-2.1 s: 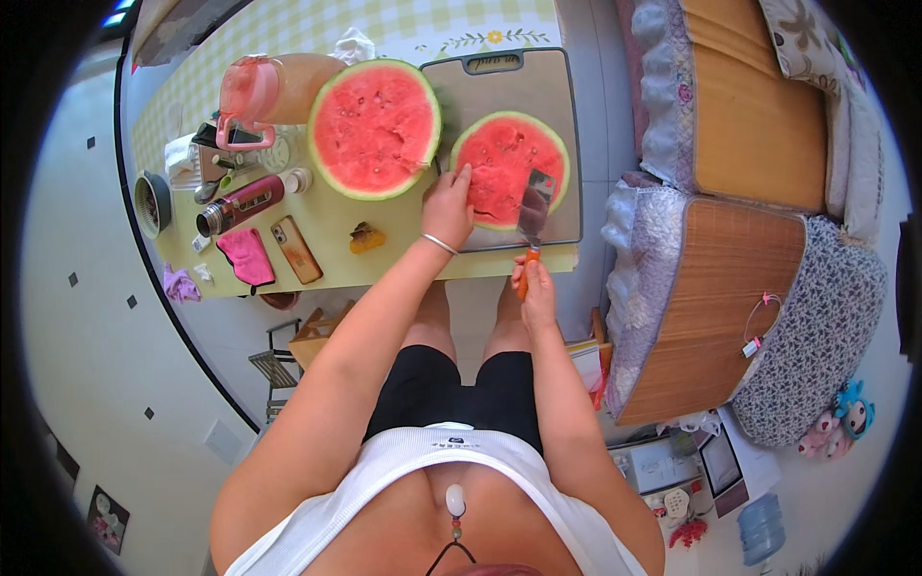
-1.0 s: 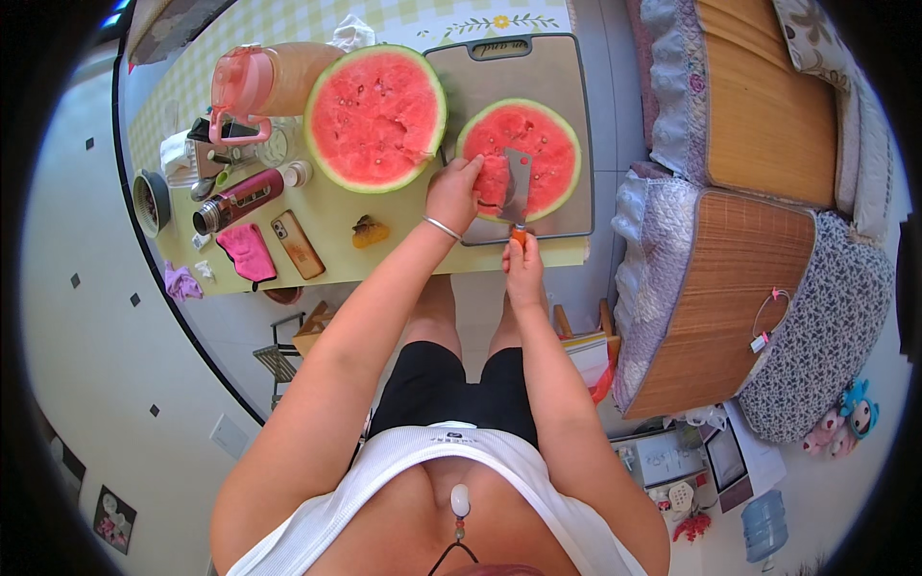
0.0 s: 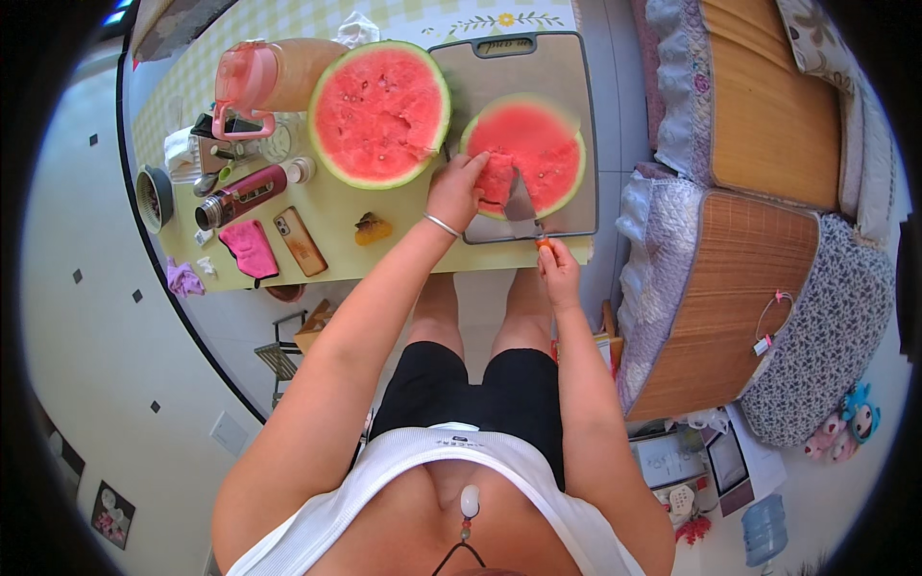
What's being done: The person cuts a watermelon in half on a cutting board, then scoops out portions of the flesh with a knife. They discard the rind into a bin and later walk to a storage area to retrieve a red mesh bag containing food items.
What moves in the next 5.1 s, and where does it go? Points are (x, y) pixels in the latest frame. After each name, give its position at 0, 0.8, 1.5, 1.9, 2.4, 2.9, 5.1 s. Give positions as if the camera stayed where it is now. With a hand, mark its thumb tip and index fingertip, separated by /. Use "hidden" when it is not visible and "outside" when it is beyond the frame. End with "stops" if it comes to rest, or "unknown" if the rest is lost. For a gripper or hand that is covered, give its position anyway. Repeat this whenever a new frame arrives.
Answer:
cleaver with orange handle: (530, 217) (516, 229) (536, 222) (535, 218) (551, 213) (558, 211) (578, 194)
smaller watermelon end slice: (523, 157) (522, 157) (521, 159) (521, 159) (521, 159) (521, 160) (499, 155)
small watermelon flesh piece: hidden (480, 180) (459, 187) (474, 196) (506, 546) hidden hidden
left hand: (476, 188)/(487, 155) (471, 189)/(486, 160) (459, 200)/(465, 193) (485, 200)/(483, 192) (427, 567)/(547, 543) (493, 201)/(501, 183) (384, 502)/(379, 516)
right hand: (539, 246)/(536, 242) (528, 262)/(539, 256) (543, 263)/(547, 258) (547, 258)/(545, 257) (560, 254)/(554, 253) (564, 252)/(559, 254) (582, 235)/(573, 235)

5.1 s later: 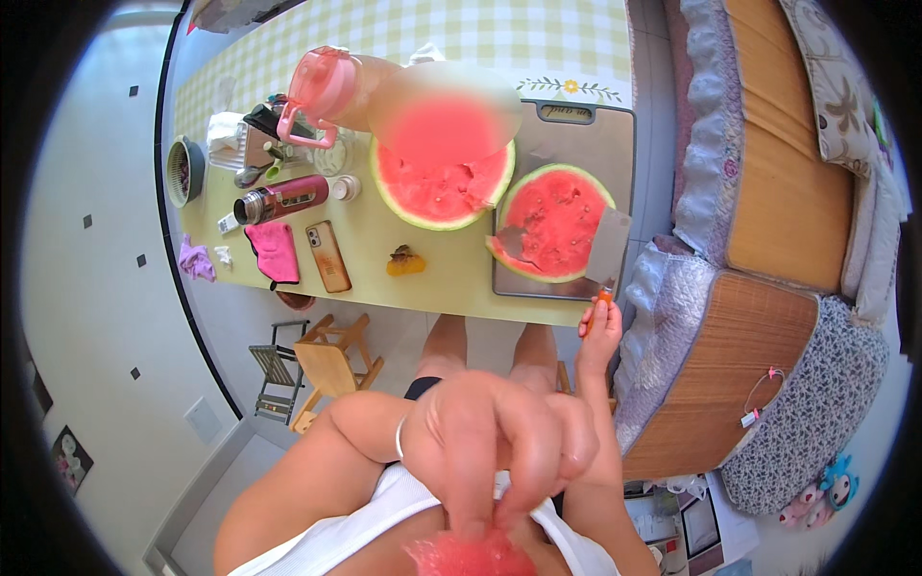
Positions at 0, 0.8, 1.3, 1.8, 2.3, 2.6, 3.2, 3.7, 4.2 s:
cleaver with orange handle: (606, 264) (620, 259) (636, 241) (641, 246) (633, 254) (631, 246) (617, 269) (635, 267) (594, 211)
smaller watermelon end slice: (555, 222) (555, 222) (555, 222) (556, 219) (566, 223) (566, 225) (548, 240) (539, 259) (527, 271)
left hand: (467, 523)/(458, 536) (587, 336)/(590, 328) (523, 297)/(520, 290) (531, 267)/(528, 228) (542, 217)/(528, 174) (534, 241)/(524, 214) (536, 270)/(526, 252) (529, 284)/(520, 263) (507, 293)/(499, 270)
right hand: (603, 302)/(595, 301) (607, 294)/(606, 296) (623, 277)/(621, 277) (613, 272)/(615, 269) (600, 272)/(603, 269) (596, 266)/(601, 265) (580, 291)/(587, 287) (608, 302)/(612, 297) (593, 265)/(606, 241)

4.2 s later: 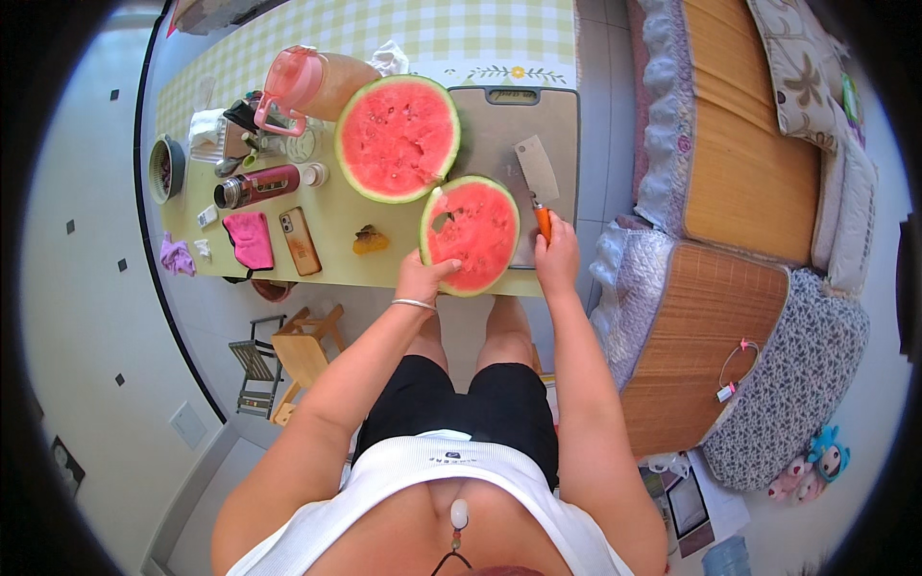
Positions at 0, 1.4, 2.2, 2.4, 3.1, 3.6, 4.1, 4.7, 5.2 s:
cleaver with orange handle: (540, 184) (529, 210) stops
smaller watermelon end slice: (471, 235) (366, 320) (266, 323) (271, 306) (272, 267) (272, 268) (276, 276) stops
left hand: (458, 262)/(451, 242) (340, 349)/(347, 317) (258, 335)/(260, 328) (265, 315)/(267, 313) (278, 280)/(282, 281) (286, 283)/(287, 279) (250, 286)/(248, 283) (230, 251)/(211, 237) (279, 296)/(249, 275)
right hand: (543, 236)/(554, 212) (427, 297)/(428, 265) (268, 302)/(266, 292) (269, 292)/(269, 282) (284, 271)/(290, 264) (342, 307)/(347, 304) (304, 316)/(308, 311) (321, 340)/(324, 335) (404, 325)/(404, 319)

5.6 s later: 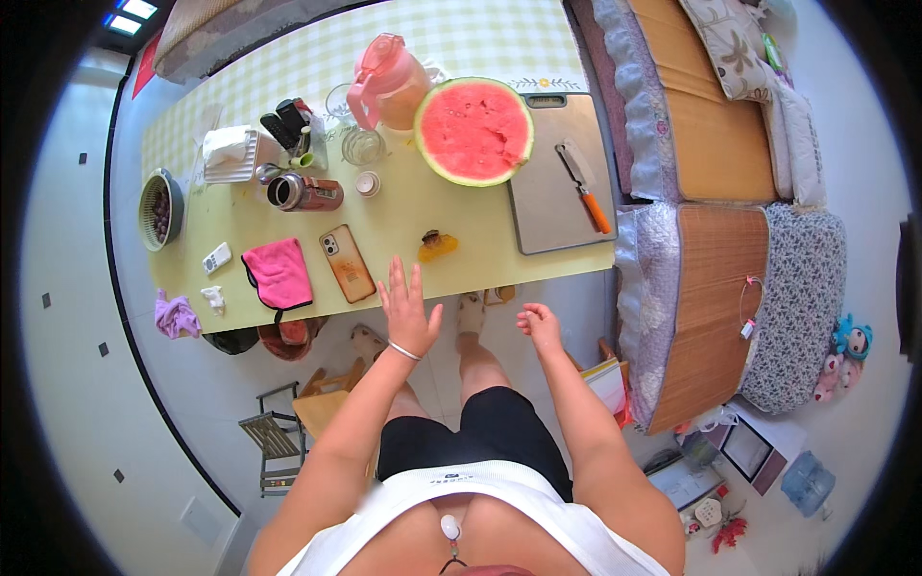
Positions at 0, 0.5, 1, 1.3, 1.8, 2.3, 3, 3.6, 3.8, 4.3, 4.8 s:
cleaver with orange handle: (581, 184) (581, 184) (581, 180) (552, 181) (503, 148) (497, 145) (494, 146) (487, 147) (489, 148) (516, 220) (510, 223)
thin watermelon flesh scoop: hidden hidden hidden hidden hidden hidden (478, 113) (475, 114) (477, 115) (503, 262) (510, 298)
left hand: (437, 309)/(414, 265) (421, 270)/(409, 246) (399, 225)/(399, 211) (399, 230)/(397, 212) stops
right hand: (526, 311)/(522, 306) (565, 265)/(567, 253) (592, 213)/(599, 198) (557, 217)/(556, 200) (520, 193)/(519, 180) (517, 185)/(509, 177) (508, 190)/(503, 179) (508, 189)/(499, 181) (510, 193)/(500, 182) (560, 284)/(534, 269) (574, 270)/(539, 258)

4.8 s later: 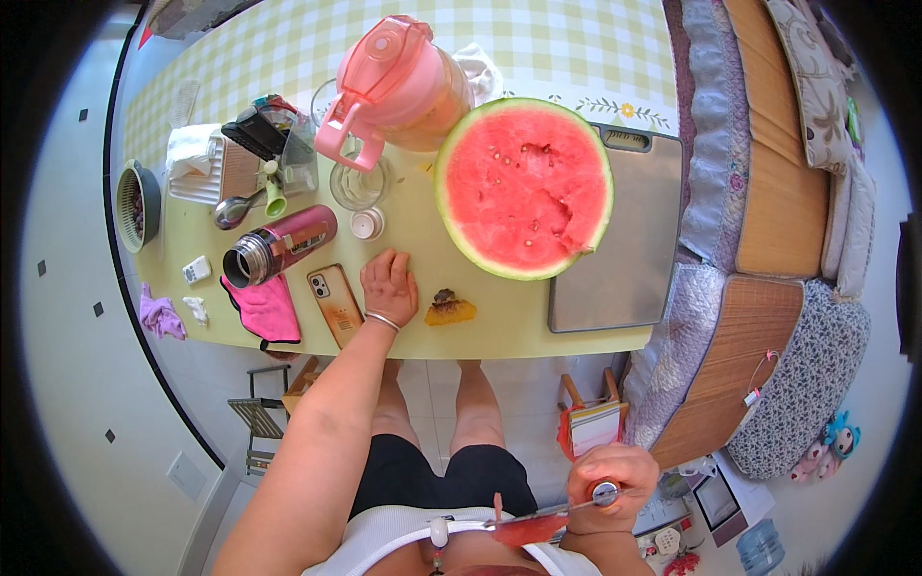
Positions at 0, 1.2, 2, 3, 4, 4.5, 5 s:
cleaver with orange handle: (555, 514) (543, 533) (634, 285) (590, 238) (544, 230) stops
thin watermelon flesh scoop: (527, 530) (466, 557) hidden hidden hidden hidden hidden
watermelon flesh wedge: hidden hidden hidden hidden hidden (545, 179) (522, 169)
right hand: (608, 520)/(576, 467) (652, 509)/(608, 463) (634, 350)/(632, 321) (593, 299)/(595, 268) (531, 279)/(521, 262) (552, 284)/(545, 265) (546, 303)/(564, 268)

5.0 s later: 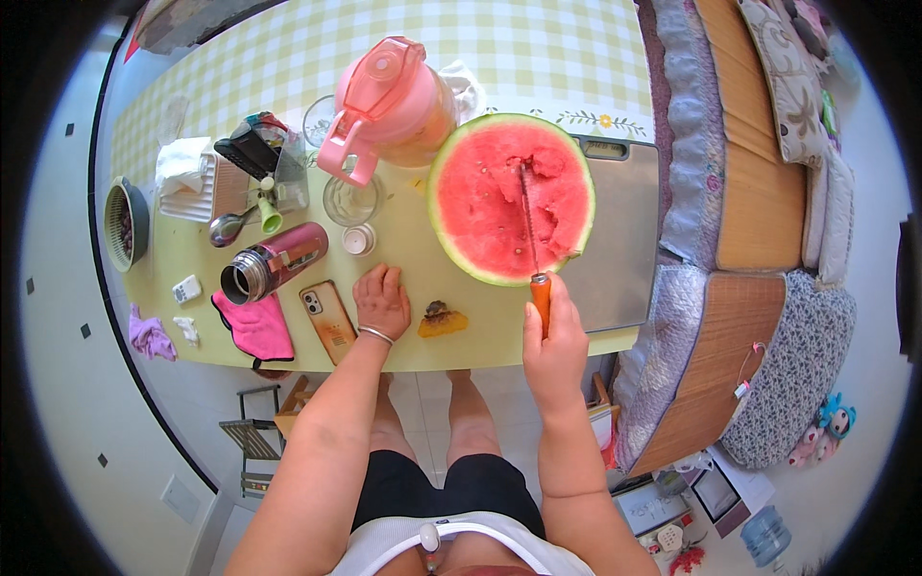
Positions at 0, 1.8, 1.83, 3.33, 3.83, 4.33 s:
cleaver with orange handle: (533, 245) (577, 246) (576, 246) (562, 250) (570, 245) (559, 242)
right hand: (537, 308)/(552, 274) (587, 319)/(597, 292) (585, 317)/(595, 291) (585, 305)/(572, 283) (583, 304)/(583, 277) (582, 299)/(571, 275)

